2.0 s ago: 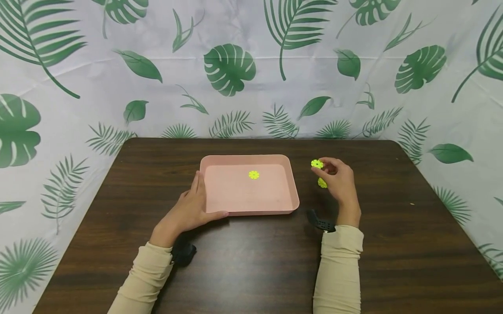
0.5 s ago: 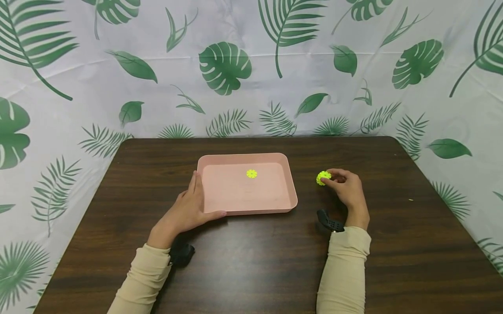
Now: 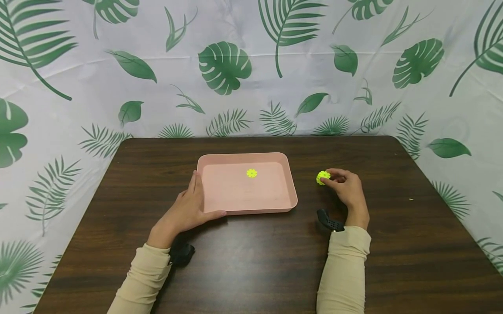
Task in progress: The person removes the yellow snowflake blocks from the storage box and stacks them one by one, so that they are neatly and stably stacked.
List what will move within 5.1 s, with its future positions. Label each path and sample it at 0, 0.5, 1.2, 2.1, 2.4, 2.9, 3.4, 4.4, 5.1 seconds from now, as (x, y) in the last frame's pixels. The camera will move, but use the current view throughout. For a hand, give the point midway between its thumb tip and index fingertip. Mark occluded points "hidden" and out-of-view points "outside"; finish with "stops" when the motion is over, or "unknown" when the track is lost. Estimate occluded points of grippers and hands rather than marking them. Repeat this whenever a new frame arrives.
right hand: (326, 175) (326, 175) (329, 167) (282, 159) (271, 159) (259, 163) (246, 168) (252, 174) (251, 176)

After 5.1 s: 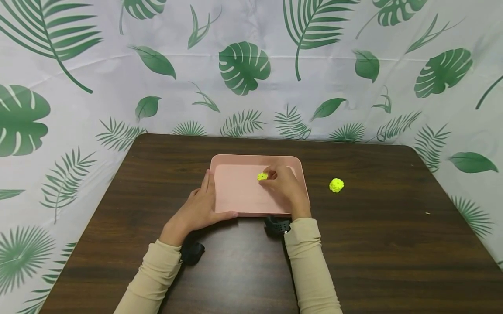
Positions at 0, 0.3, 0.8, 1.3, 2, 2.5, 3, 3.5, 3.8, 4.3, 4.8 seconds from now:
yellow snowflake block: (263, 176) (260, 173) (260, 167) (264, 164) (269, 165) (280, 164) (292, 163) (305, 162) (314, 164) (331, 166) (343, 175)
right hand: (264, 179) (261, 176) (262, 169) (265, 166) (271, 167) (281, 166) (294, 165) (307, 165) (316, 165) (332, 167) (345, 174)

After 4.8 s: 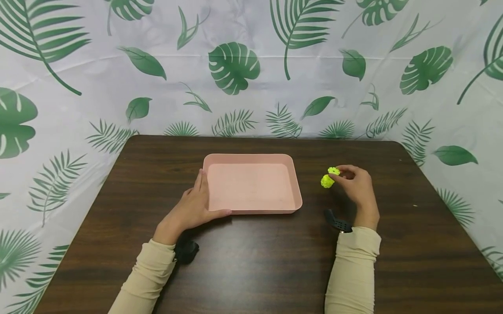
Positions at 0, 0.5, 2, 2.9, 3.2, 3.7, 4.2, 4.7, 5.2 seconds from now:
right hand: (335, 171) (335, 177) (323, 179) (324, 181) (324, 181) (324, 178) (311, 162) (291, 176) (294, 177)

